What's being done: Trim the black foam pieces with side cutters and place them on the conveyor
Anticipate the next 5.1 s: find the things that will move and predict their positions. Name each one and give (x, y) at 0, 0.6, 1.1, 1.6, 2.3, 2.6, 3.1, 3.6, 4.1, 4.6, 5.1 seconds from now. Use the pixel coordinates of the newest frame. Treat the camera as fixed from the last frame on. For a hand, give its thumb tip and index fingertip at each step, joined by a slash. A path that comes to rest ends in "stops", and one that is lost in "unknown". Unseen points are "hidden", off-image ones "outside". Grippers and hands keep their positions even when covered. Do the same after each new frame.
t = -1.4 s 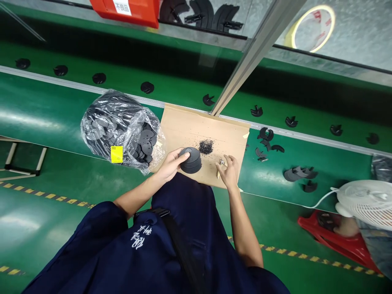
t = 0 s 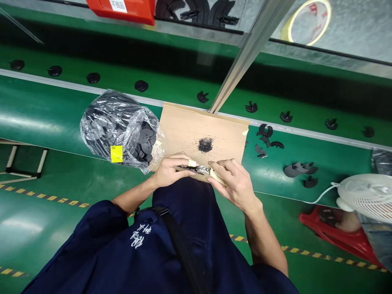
side cutters with cream handles: (211, 173) (213, 159) (215, 155) (206, 165) (214, 169) (213, 169) (211, 169) (215, 165) (219, 161) (226, 163) (226, 163)
round black foam piece: (191, 169) (190, 158) (200, 151) (197, 160) (199, 168) (199, 168) (199, 169) (202, 163) (198, 162) stops
left hand: (197, 173)/(199, 165) (197, 159)/(197, 153) (202, 153)/(204, 149) (197, 160)/(200, 156) (196, 165)/(203, 161) (195, 165)/(203, 161) (195, 166)/(203, 164) (201, 164)/(208, 159) (195, 161)/(199, 156) (200, 162)/(199, 159) (197, 158)/(198, 158)
right hand: (208, 176)/(205, 162) (209, 160)/(209, 153) (210, 155)/(213, 150) (205, 163)/(201, 158) (214, 167)/(207, 160) (213, 167)/(208, 159) (213, 166)/(208, 164) (213, 163)/(211, 158) (216, 162)/(220, 158) (203, 164)/(209, 152) (204, 162)/(196, 157)

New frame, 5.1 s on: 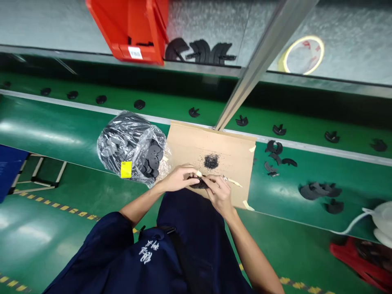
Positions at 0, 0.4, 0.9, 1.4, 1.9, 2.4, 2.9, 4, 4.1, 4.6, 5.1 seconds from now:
round black foam piece: (199, 181) (185, 126) (163, 109) stops
black crescent piece with stem: (194, 113) (194, 113) (194, 113) (198, 120) (190, 175) (202, 183) (197, 185) (195, 185) (195, 188) (194, 192) (196, 195)
small flat black foam piece: hidden hidden hidden hidden hidden (155, 146) (193, 175) (190, 184) (189, 187) hidden hidden
left hand: (198, 178)/(200, 177) (183, 124)/(185, 126) (189, 108)/(190, 107) (197, 121)/(198, 121) (167, 155)/(169, 157) (157, 146)/(159, 145) (195, 178)/(196, 167) (198, 189)/(201, 178) (198, 192)/(203, 182) (196, 196)/(206, 186) (202, 201)/(209, 188)
right hand: (206, 182)/(198, 176) (221, 174)/(219, 169) (232, 183)/(230, 181) (224, 169)/(222, 169) (191, 173)/(195, 178) (203, 181)/(210, 187) (199, 182)/(206, 188) (200, 188)/(197, 186) (199, 189)/(197, 187) (198, 197)/(196, 194) (201, 197)/(198, 193)

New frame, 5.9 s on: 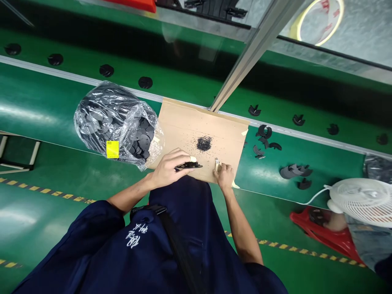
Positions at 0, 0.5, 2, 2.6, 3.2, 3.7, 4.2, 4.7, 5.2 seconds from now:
side cutters with cream handles: (217, 165) (215, 169) (213, 161) (215, 169) (210, 170) stops
black crescent piece with stem: (189, 166) (187, 164) (196, 160) (195, 165) (193, 170) (192, 169) stops
left hand: (194, 166)/(197, 161) (196, 167)/(199, 160) (196, 158)/(193, 152) (194, 165)/(196, 159) (191, 163)/(200, 162) (192, 165)/(198, 161) (192, 165)/(198, 162) (192, 166)/(199, 162) (194, 170)/(198, 163)
right hand: (214, 167)/(219, 162) (210, 174)/(207, 161) (201, 162)/(205, 154) (213, 167)/(206, 160) (208, 169)/(202, 161) (212, 166)/(206, 158) stops

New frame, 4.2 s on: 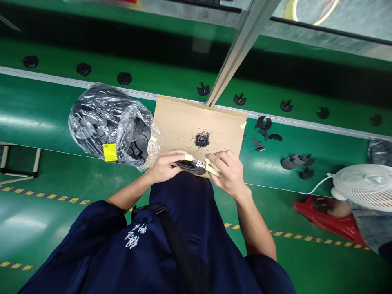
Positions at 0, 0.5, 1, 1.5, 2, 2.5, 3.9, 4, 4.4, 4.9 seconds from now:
side cutters with cream handles: (209, 167) (209, 168) (208, 167) (210, 168) (207, 169) (207, 158) (218, 155) stops
black crescent piece with stem: (191, 167) (191, 168) (189, 165) (191, 167) (192, 171) (192, 161) (166, 84) stops
black crescent piece with stem: (203, 90) (203, 90) (203, 90) (203, 90) (203, 90) (203, 90) (203, 90) (198, 114) (190, 144) (191, 159)
right hand: (209, 163)/(203, 156) (208, 164)/(203, 156) (208, 161)/(204, 156) (207, 164)/(204, 157) (208, 161)/(205, 162) (209, 153)/(208, 152) (213, 159)/(214, 151) (214, 158)/(215, 150) (198, 143)/(196, 138) (190, 158)/(192, 150)

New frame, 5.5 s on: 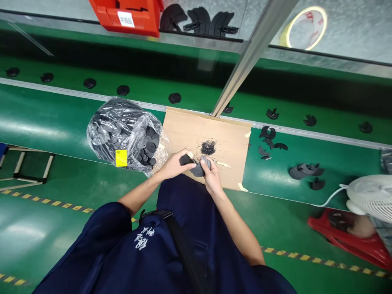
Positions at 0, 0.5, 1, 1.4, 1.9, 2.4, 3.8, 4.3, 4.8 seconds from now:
black crescent piece with stem: (201, 168) (210, 165) (202, 168) (202, 167) (203, 162) (203, 166) stops
small flat black foam piece: (186, 160) (194, 165) (196, 162) (197, 160) (200, 155) (200, 159) stops
left hand: (193, 163)/(191, 158) (194, 164)/(193, 162) (198, 164)/(197, 158) (198, 161)/(197, 156) (201, 156)/(200, 153) (200, 160)/(200, 155) (202, 162)/(204, 157) stops
right hand: (202, 158)/(199, 158) (213, 154)/(209, 157) (205, 158)/(202, 161) (205, 157)/(203, 161) (208, 152)/(204, 157) (204, 160)/(202, 159) (205, 160)/(206, 165) stops

